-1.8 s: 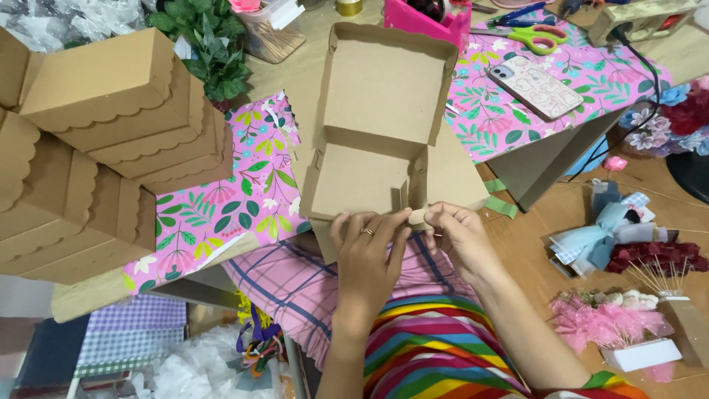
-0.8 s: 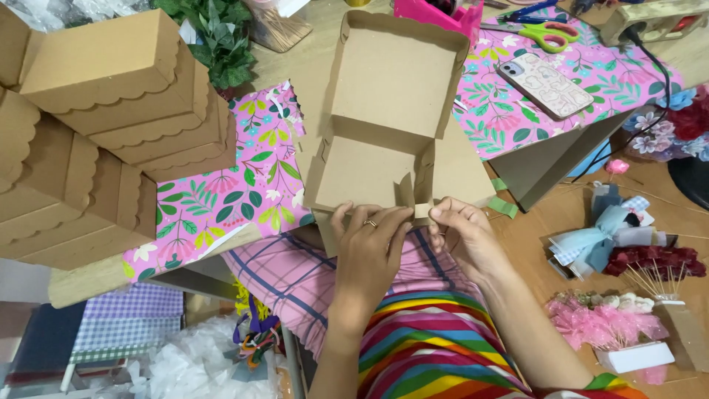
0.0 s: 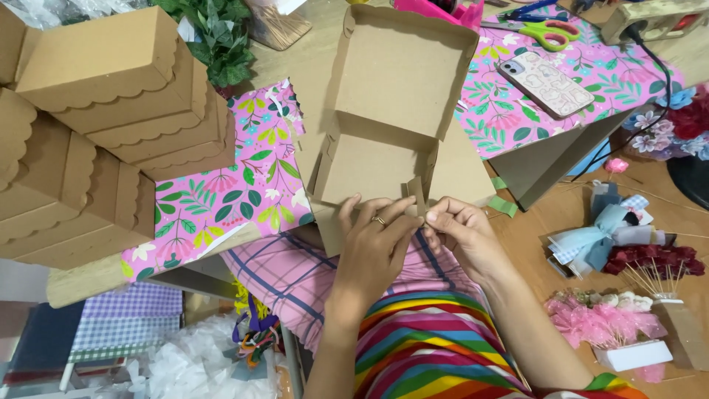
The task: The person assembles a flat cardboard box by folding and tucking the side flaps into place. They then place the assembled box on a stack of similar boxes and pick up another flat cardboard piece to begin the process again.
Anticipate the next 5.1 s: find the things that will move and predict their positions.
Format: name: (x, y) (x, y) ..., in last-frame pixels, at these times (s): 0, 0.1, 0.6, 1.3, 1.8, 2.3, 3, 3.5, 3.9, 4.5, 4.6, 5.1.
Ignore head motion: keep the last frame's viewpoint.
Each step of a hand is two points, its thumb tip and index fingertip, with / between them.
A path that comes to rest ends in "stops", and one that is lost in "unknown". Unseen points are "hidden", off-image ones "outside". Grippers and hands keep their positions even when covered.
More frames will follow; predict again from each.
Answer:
brown cardboard box with scalloped lid: (387, 126) (387, 127) (392, 128) (391, 126) (385, 126) (340, 109) (334, 176) stops
left hand: (413, 225)/(421, 223) (415, 226)/(422, 224) (415, 225)/(420, 225) (407, 223)/(421, 218) (304, 179)/(328, 177) (337, 169)/(334, 171) (407, 208)/(409, 210) (408, 192)/(412, 200) (403, 196)/(410, 203) (404, 202)/(413, 206) (405, 203)/(413, 207) (409, 212)/(414, 215)
right hand: (426, 214)/(425, 219) (427, 216)/(426, 219) (430, 211)/(427, 215) (432, 202)/(428, 229) (408, 263)/(399, 267) (432, 222)/(418, 191) (430, 208)/(413, 215) (430, 211)/(426, 219) (424, 213)/(427, 223) (422, 217)/(427, 230) (422, 219)/(425, 231) (423, 218)/(421, 231)

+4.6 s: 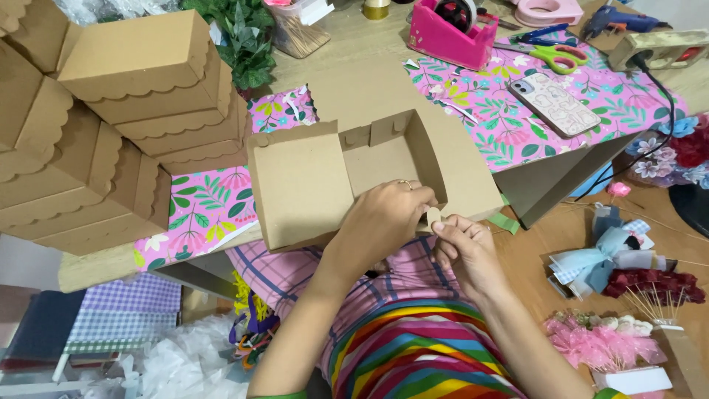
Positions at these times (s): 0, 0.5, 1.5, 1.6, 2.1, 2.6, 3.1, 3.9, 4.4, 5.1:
left hand: (421, 207)/(427, 212) (424, 215)/(429, 219) (429, 217)/(430, 217) (431, 220)/(431, 220) (428, 223)/(426, 228) (425, 212)/(430, 212) (422, 213)/(439, 212) (423, 215)/(444, 212) (436, 214)/(443, 216) (432, 226)/(446, 229)
right hand: (435, 224)/(437, 237) (435, 224)/(432, 236) (436, 224)/(435, 228) (437, 224)/(436, 230) (436, 223)/(435, 231) (437, 234)/(441, 216) (438, 234)/(441, 218) (437, 234)/(440, 217) (437, 231)/(436, 220) (444, 238)/(443, 231)

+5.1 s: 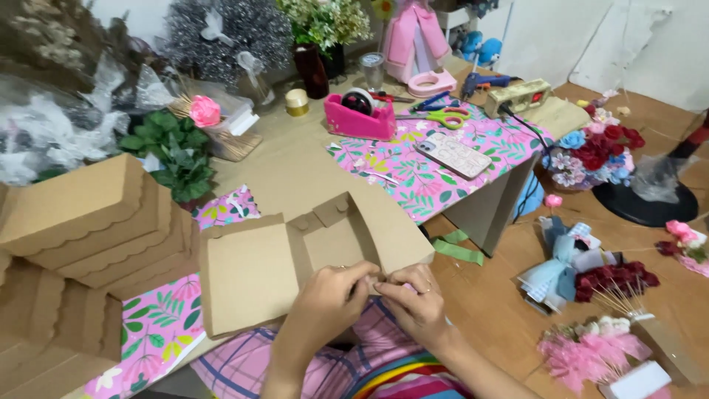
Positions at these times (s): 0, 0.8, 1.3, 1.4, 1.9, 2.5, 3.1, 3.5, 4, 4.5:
left hand: (366, 281)/(380, 280) (357, 279)/(375, 279) (365, 280)/(362, 277) (364, 278)/(363, 280) (369, 284)/(371, 288) (366, 282)/(369, 281) (357, 275)/(364, 278) stops
right hand: (382, 289)/(379, 283) (381, 285)/(379, 287) (386, 274)/(386, 279) (386, 275)/(385, 282) (387, 276)/(389, 289) (387, 276)/(388, 280) (385, 279)/(386, 283) (385, 275)/(385, 281) (380, 275)/(380, 278) (380, 272)/(379, 276)

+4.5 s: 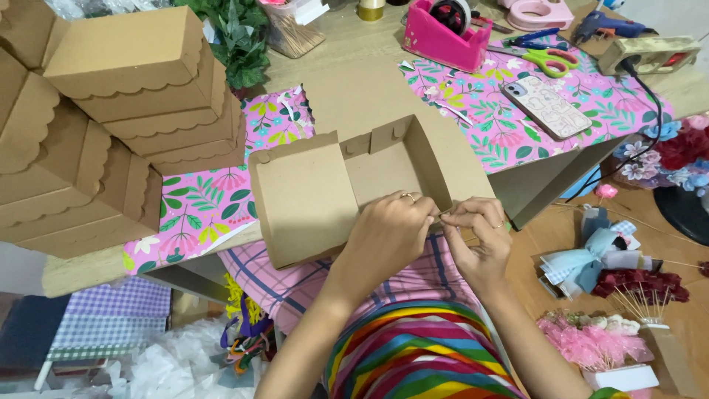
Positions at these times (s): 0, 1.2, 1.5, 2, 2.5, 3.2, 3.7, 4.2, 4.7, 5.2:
brown cardboard box with scalloped lid: (348, 190) (353, 182) (358, 163) (365, 158) (382, 155) (381, 156) (389, 162) (399, 172) (386, 187) (389, 165)
left hand: (426, 221)/(425, 221) (419, 213)/(421, 223) (405, 219)/(414, 223) (408, 229)/(412, 227) (326, 228)/(354, 214) (324, 147)/(317, 154) (318, 164)/(320, 145) (321, 172)/(326, 144) (308, 190)/(307, 158) (354, 207)/(326, 163)
right hand: (444, 216)/(444, 220) (440, 218)/(444, 205) (432, 230)/(436, 224) (417, 236)/(431, 241) (464, 207)/(465, 184) (432, 115)/(430, 111) (441, 137)/(437, 122) (444, 151)/(436, 138) (444, 174)/(435, 137) (441, 170)/(444, 134)

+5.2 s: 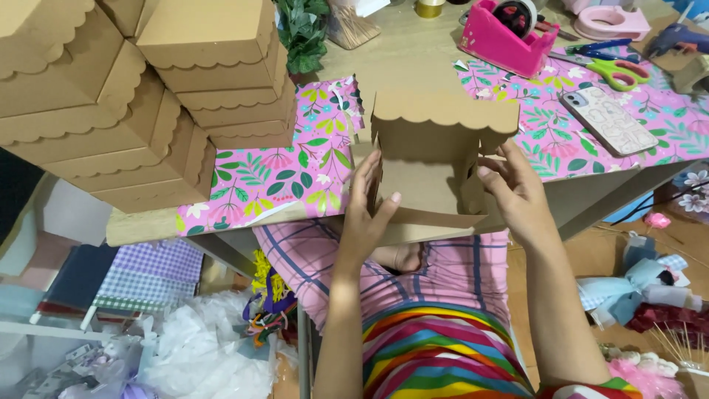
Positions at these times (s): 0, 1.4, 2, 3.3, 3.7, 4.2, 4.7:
brown cardboard box with scalloped lid: (434, 161) (429, 178) (427, 176) (440, 173) stops
left hand: (397, 197)/(374, 152) (392, 209)/(377, 181) (395, 213)/(376, 183) (414, 213)/(398, 190) (415, 207)/(397, 184) (420, 214)/(405, 187) (397, 207)/(402, 195)
right hand: (486, 172)/(494, 136) (492, 198)/(502, 153) (484, 220)/(488, 197) (493, 211)/(486, 204) (491, 211)/(485, 208) (492, 212)/(485, 206) (503, 201)/(490, 194)

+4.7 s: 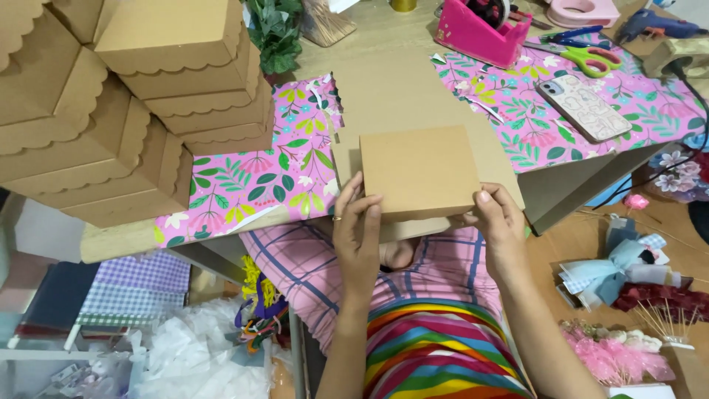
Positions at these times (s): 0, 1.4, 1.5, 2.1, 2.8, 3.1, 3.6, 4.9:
brown cardboard box with scalloped lid: (419, 174) (416, 174) (416, 174) (286, 85) outside outside stops
left hand: (376, 208)/(380, 196) (374, 213)/(358, 184) (373, 215)/(356, 184) (246, 249)/(239, 226) (215, 248)/(206, 233) (219, 244)/(210, 229) (221, 248)/(211, 234) (220, 250)/(213, 233)
right hand: (482, 195)/(469, 189) (470, 194)/(470, 179) (471, 195)/(471, 180) (354, 89)/(344, 90) outside outside (268, 150)/(253, 137) (269, 132)/(267, 114)

